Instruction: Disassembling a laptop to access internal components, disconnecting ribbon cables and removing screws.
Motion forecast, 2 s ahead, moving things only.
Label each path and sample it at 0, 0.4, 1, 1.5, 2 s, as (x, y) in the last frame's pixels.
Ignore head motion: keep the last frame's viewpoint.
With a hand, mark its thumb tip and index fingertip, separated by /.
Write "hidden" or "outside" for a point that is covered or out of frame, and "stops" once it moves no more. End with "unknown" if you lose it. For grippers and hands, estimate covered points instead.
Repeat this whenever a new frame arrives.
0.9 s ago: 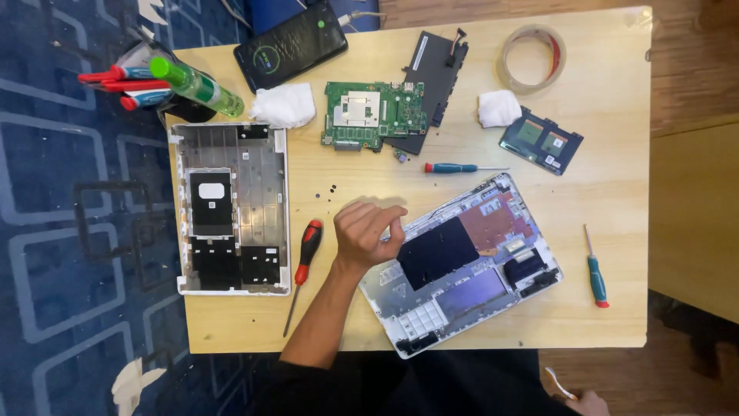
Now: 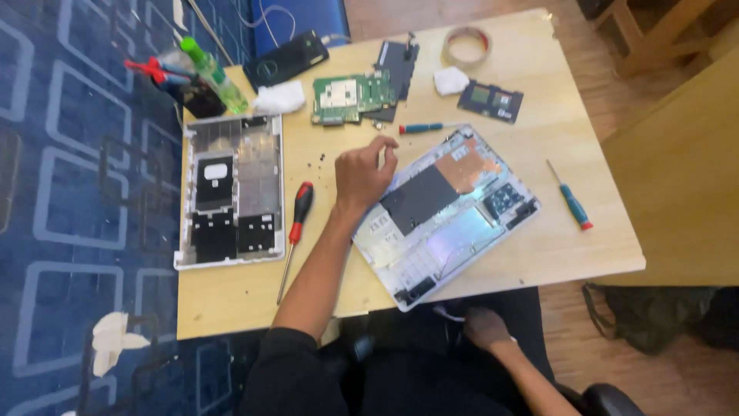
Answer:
white cleaning brush: (449, 314) hidden hidden hidden (508, 332)
left hand: (389, 150)/(394, 149) (388, 150)/(393, 149) (387, 146)/(392, 146) (415, 161)/(420, 158) (438, 181)/(438, 151)
right hand: (465, 323)/(466, 316) (456, 270)/(461, 276) (475, 208)/(477, 211) (486, 280)/(487, 278) (509, 297)/(514, 311)

